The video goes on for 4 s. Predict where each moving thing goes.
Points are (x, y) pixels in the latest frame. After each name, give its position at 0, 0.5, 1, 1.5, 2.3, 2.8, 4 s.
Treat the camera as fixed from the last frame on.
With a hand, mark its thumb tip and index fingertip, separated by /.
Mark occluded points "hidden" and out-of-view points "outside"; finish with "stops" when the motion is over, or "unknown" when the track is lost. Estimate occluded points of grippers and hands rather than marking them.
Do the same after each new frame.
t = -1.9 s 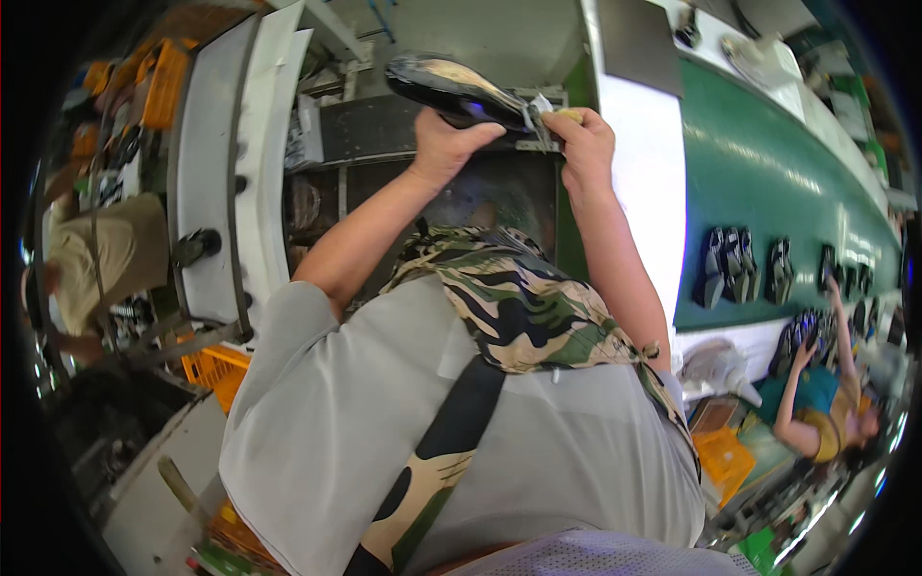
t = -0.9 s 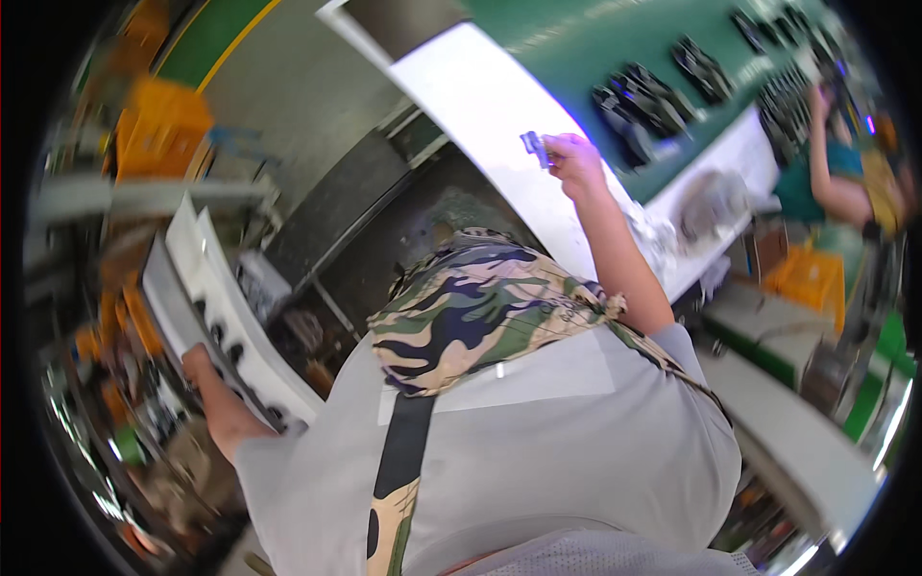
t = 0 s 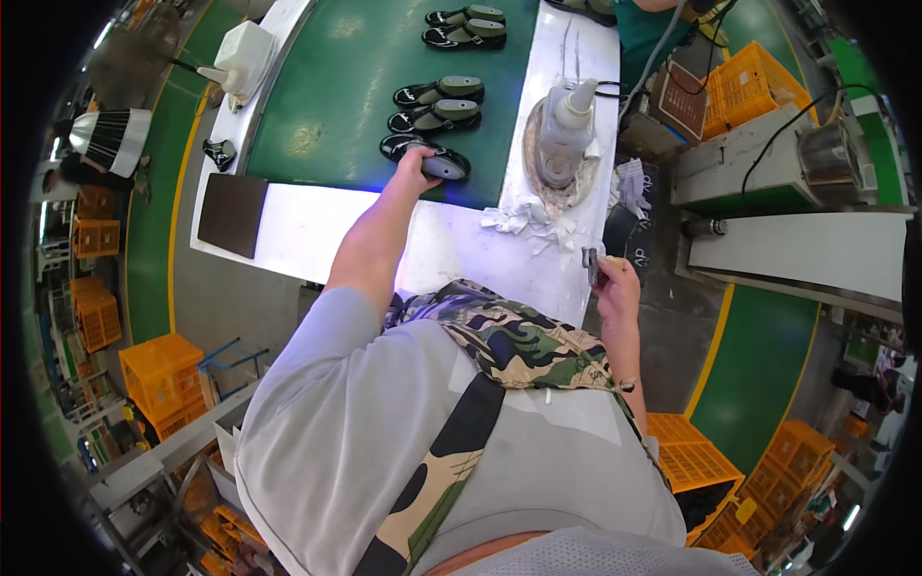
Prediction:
metal clip tool with white cloth: (592, 265) (477, 163) (302, 169) (305, 187) (309, 138) (309, 201) (350, 246)
glossy black shoe on green last: (426, 156) (340, 183) (287, 270) (301, 231) (323, 227) (309, 232) (290, 288)
left hand: (432, 149)/(429, 156) (360, 212)/(353, 175) (282, 256)/(263, 237) (292, 225)/(277, 199) (323, 261)/(331, 214) (297, 224)/(315, 215) (286, 287)/(279, 273)
right hand: (602, 259)/(608, 259) (484, 160)/(493, 155) (308, 166)/(316, 155) (313, 180)/(323, 171) (318, 131)/(329, 120) (315, 192)/(326, 179) (349, 235)/(358, 226)

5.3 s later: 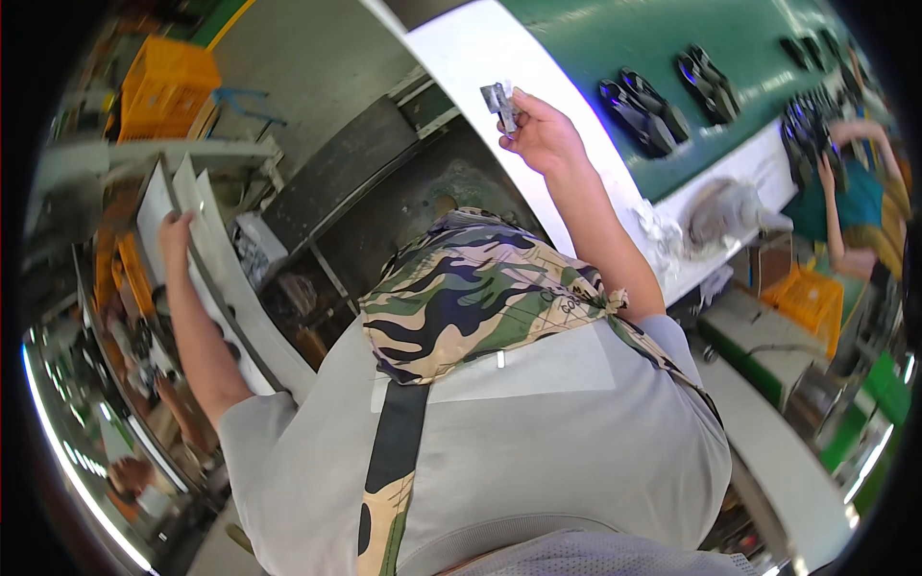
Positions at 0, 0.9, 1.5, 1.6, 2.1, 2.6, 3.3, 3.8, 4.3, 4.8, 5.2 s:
metal clip tool with white cloth: (500, 105) (708, 237) (698, 223) (697, 223) (707, 235) (699, 91) (621, 59) (626, 33) (555, 8) (474, 81) (467, 121)
glossy black shoe on green last: (634, 118) (634, 118) (624, 125) (621, 124) (670, 80) (665, 122) (587, 89) (561, 73) (473, 104) (433, 98) (421, 125)
left hand: (189, 212)/(176, 212) (639, 105)/(604, 126) (619, 135)/(616, 134) (612, 136)/(610, 136) (637, 105)/(655, 77) (634, 93)/(667, 75) (552, 70)/(582, 33) (516, 107)/(534, 64) (458, 129)/(484, 88) (427, 90)/(453, 79) (411, 95)/(434, 101)
right hand: (519, 94)/(510, 98) (708, 242)/(711, 246) (705, 233)/(704, 230) (703, 234)/(702, 230) (711, 227)/(711, 230) (706, 96)/(715, 100) (640, 61)/(655, 61) (638, 40)/(660, 41) (571, 12)/(593, 13) (493, 80)/(513, 72) (486, 124)/(510, 113)

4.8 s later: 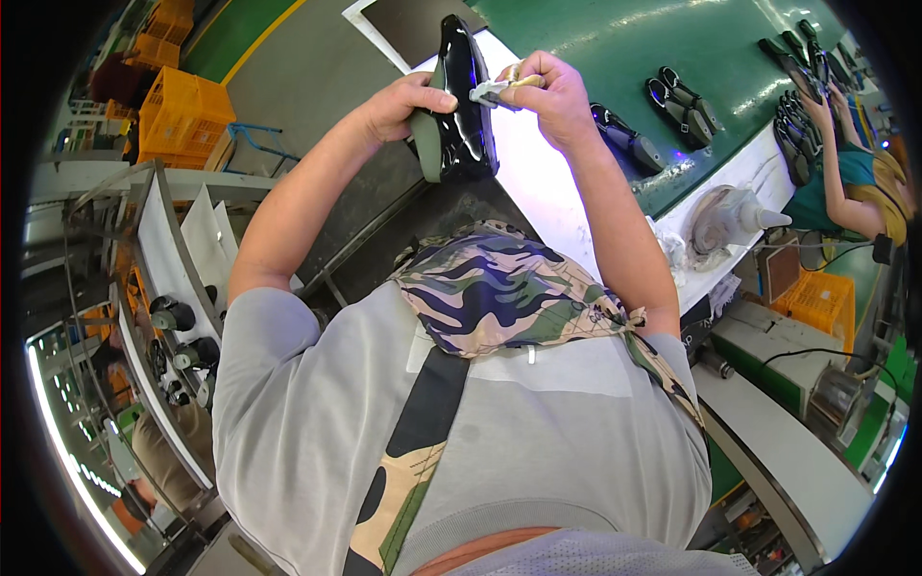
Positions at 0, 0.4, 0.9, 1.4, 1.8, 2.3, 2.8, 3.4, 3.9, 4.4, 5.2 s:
metal clip tool with white cloth: (491, 94) (487, 126) (510, 135) (497, 127) (477, 130) (449, 112) (569, 130) (693, 256) (699, 274) (709, 242) (622, 67)
glossy black shoe on green last: (460, 104) (449, 128) (442, 130) (419, 126) (372, 131) (234, 133) hidden hidden hidden hidden hidden
glossy black shoe on green last: (628, 141) (628, 141) (628, 141) (628, 141) (628, 141) (628, 141) (628, 141) (628, 141) (611, 119) (633, 90) (546, 121)
left hand: (453, 101)/(473, 96) (439, 108)/(457, 115) (420, 110)/(447, 110) (394, 115)/(415, 107) (385, 135)/(373, 115) (249, 136)/(232, 130) (123, 255)/(118, 265) (629, 141)/(611, 155) (639, 130)/(629, 132) (624, 97)/(643, 100) (564, 100)/(581, 69)
right hand: (507, 92)/(523, 85) (503, 128)/(522, 118) (525, 136)/(542, 128) (507, 117)/(517, 113) (487, 119)/(494, 114) (457, 99)/(458, 96) (579, 118)/(570, 113) (702, 262)/(703, 263) (710, 281)/(710, 283) (718, 242)/(720, 239) (633, 70)/(642, 71)

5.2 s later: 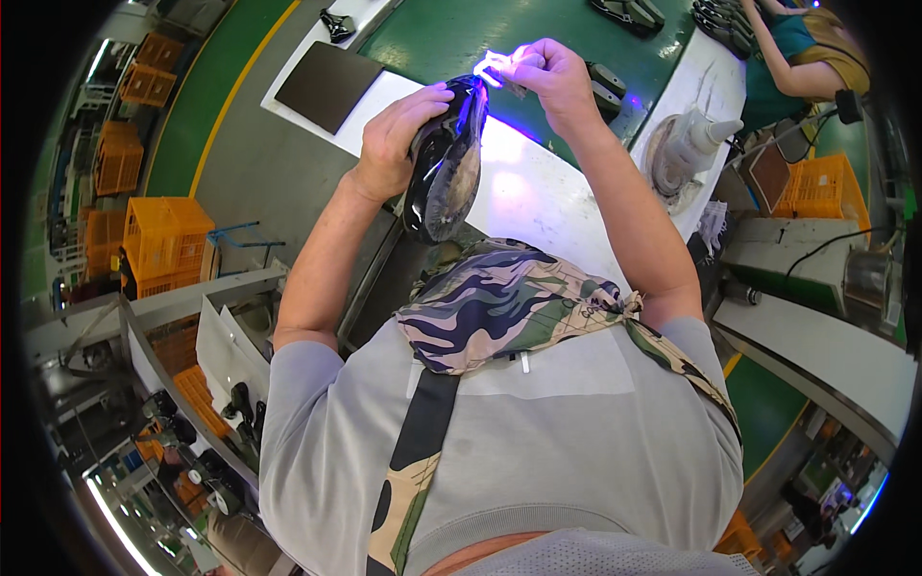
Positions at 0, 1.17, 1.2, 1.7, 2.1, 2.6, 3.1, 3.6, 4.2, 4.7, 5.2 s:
metal clip tool with white cloth: (496, 71) (471, 71) (469, 73) (454, 135) (481, 145) (467, 147) (393, 145) (380, 158) (534, 155) (682, 251) (664, 166)
glossy black shoe on green last: (447, 158) (441, 144) (439, 147) (417, 145) (409, 152) (373, 158) (151, 200) (120, 396) hidden hidden hidden
glossy black shoe on green last: (604, 102) (604, 102) (604, 102) (604, 102) (604, 102) (604, 102) (604, 102) (604, 102) (604, 102) (567, 110) (580, 91)
left hand: (449, 135)/(445, 103) (443, 171)/(452, 139) (442, 168)/(452, 139) (412, 135)/(430, 134) (390, 141)/(407, 137) (382, 160)/(375, 145) (172, 188)/(162, 184) (105, 394)/(106, 397) (469, 128)/(468, 143) (580, 102)/(569, 107) (561, 118)/(570, 82)
right hand: (506, 69)/(517, 64) (487, 69)/(503, 63) (484, 72)/(502, 67) (469, 133)/(484, 120) (493, 146)/(506, 134) (473, 137)/(484, 130) (396, 133)/(398, 129) (383, 146)/(384, 143) (547, 150)/(550, 156) (698, 251)/(695, 252) (679, 165)/(679, 166)

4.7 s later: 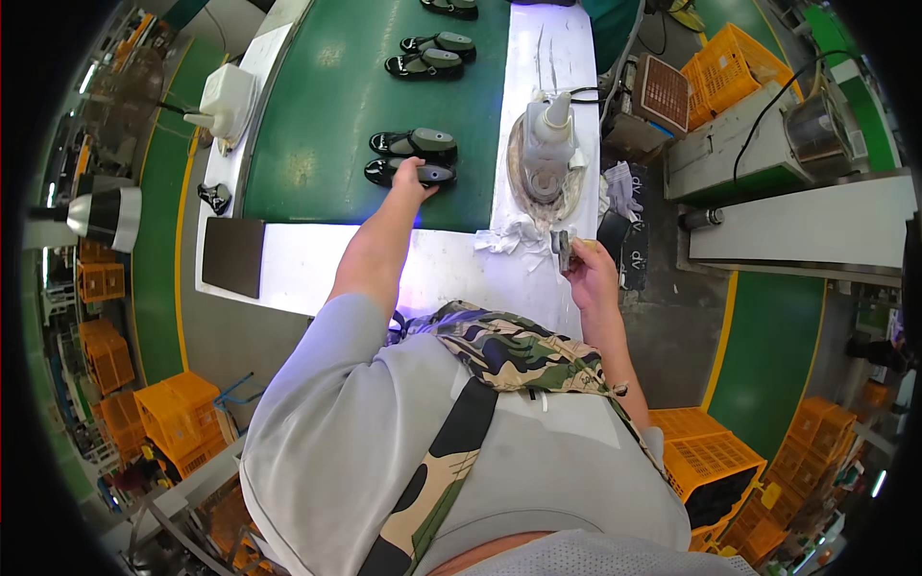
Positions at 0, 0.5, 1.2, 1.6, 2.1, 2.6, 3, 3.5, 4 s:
metal clip tool with white cloth: (562, 251) (496, 187) (331, 241) (268, 286) (248, 291) (280, 335) (293, 318) (292, 312) (256, 310)
glossy black shoe on green last: (409, 174) (365, 193) (308, 319) (285, 312) (280, 341) (261, 351) (260, 353) (235, 367) (143, 430)
left hand: (421, 156)/(418, 163) (376, 214)/(372, 171) (325, 295)/(299, 271) (313, 316)/(290, 290) (304, 351)/(295, 316) (266, 349)/(271, 321) (255, 347)/(258, 327) (251, 354)/(238, 340) (153, 413)/(141, 412)
right hand: (577, 241)/(577, 242) (507, 178)/(512, 177) (336, 231)/(343, 222) (271, 281)/(276, 267) (252, 279)/(254, 270) (285, 324)/(285, 314) (300, 316)/(302, 303) (291, 306)/(294, 296) (252, 300)/(252, 295)

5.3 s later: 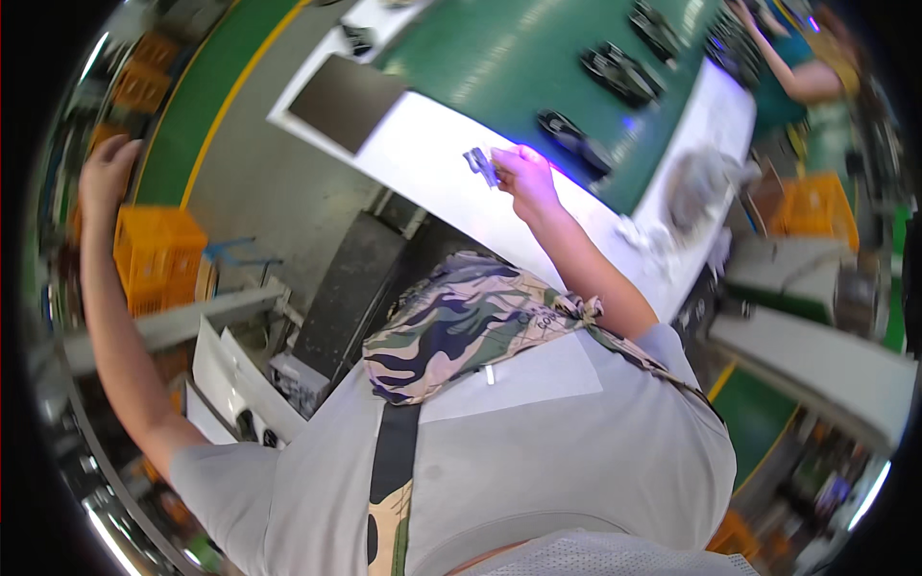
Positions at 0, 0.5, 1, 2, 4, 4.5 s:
metal clip tool with white cloth: (481, 166) (682, 258) (698, 223) (695, 228) (541, 111) (479, 165)
glossy black shoe on green last: (575, 144) (575, 144) (599, 137) (626, 162) (511, 202) (460, 209)
left hand: (134, 144)/(125, 137) (585, 136)/(561, 151) (577, 128)/(580, 131) (612, 189)/(607, 152) (493, 229)/(496, 187) (451, 199)/(460, 191)
right hand: (497, 152)/(503, 157) (692, 261)/(694, 263) (701, 229)/(702, 230) (703, 233)/(705, 233) (555, 111)/(577, 110) (492, 163)/(506, 152)

